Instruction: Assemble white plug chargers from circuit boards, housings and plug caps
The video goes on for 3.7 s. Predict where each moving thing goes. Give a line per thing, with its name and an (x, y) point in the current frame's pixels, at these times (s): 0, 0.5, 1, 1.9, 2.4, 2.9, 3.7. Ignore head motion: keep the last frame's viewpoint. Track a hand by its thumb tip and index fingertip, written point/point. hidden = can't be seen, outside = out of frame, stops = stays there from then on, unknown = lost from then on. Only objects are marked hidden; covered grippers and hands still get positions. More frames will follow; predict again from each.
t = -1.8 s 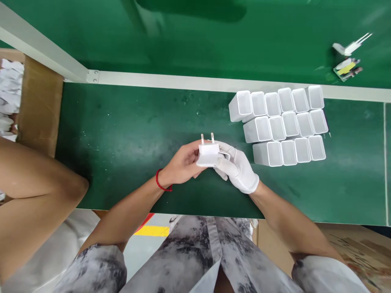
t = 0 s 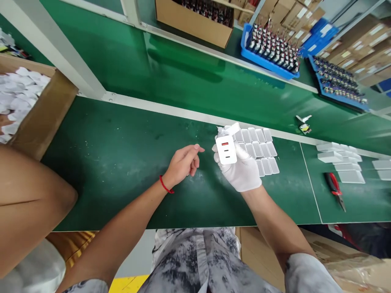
white charger with plug cap: (227, 147) (237, 99) (241, 96) stops
large cardboard box of housings: (350, 271) (350, 271) (350, 271) (350, 271) (350, 271) outside outside
left hand: (200, 143)/(202, 154) (201, 166)/(200, 169) (201, 165)/(200, 168) (234, 153)/(239, 128) unknown
right hand: (229, 139)/(219, 132) (230, 95)/(230, 82) (237, 100)/(244, 92) (280, 147)/(279, 135) (312, 165)/(302, 149) outside outside

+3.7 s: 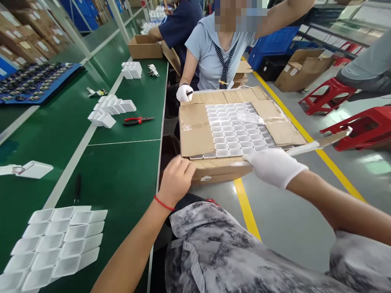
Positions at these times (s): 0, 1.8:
large cardboard box of housings: (238, 138) (227, 136)
left hand: (190, 165)/(194, 166) (192, 182)/(191, 174)
right hand: (257, 163)/(249, 165) (201, 141)/(206, 144)

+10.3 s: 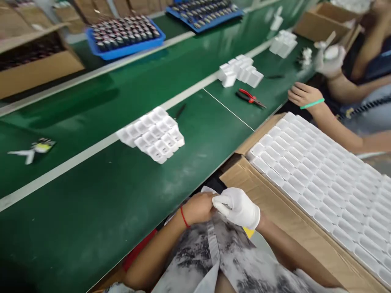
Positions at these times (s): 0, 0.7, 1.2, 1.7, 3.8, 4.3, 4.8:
white charger housing: (159, 156) (149, 159) (143, 166) (152, 164) (124, 179) stops
circuit board with wired plug cap: (38, 148) (38, 148) (38, 148) (62, 132) hidden hidden (115, 173)
left hand: (215, 206)/(218, 204) (152, 169)/(152, 165) (145, 170)/(137, 159) (148, 171)/(143, 159) (131, 180)/(118, 167) stops
right hand: (214, 200)/(218, 209) (165, 139)/(172, 131) (115, 121)/(102, 115) (94, 132)/(72, 124) unknown

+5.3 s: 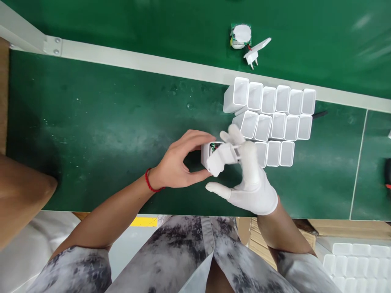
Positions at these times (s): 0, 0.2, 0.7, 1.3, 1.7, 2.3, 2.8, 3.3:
white charger housing: (209, 155) (203, 149) (207, 164) (208, 160) (206, 162) (209, 164) (209, 162) (224, 165)
circuit board with wired plug cap: (219, 155) (199, 143) (208, 162) (207, 152) (204, 158) (213, 160) (217, 156) (240, 141)
left hand: (215, 169)/(217, 142) (211, 165)/(196, 129) (209, 172)/(223, 144) (214, 163)/(215, 148) (214, 172)/(221, 147) (214, 174)/(222, 150) (215, 163)/(219, 152) (201, 148)/(215, 137)
right hand: (210, 180)/(239, 139) (214, 178)/(248, 134) (215, 172)/(205, 135) (211, 170)/(202, 136) (213, 171)/(198, 146) (214, 172)/(199, 151) (212, 165)/(201, 164) (233, 162)/(223, 134)

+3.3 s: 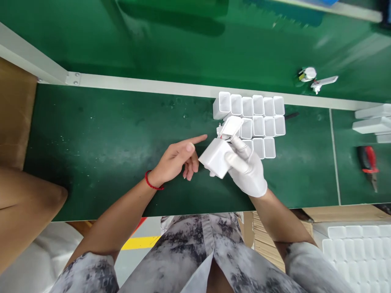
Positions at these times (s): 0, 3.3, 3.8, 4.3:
white charger housing: (216, 157) (296, 77) (287, 74) (306, 73)
circuit board with wired plug cap: (226, 137) (313, 59) (293, 61) (312, 60)
right hand: (222, 152)/(214, 134) (307, 71)/(303, 60) (280, 77)/(284, 59) (303, 95)/(309, 81)

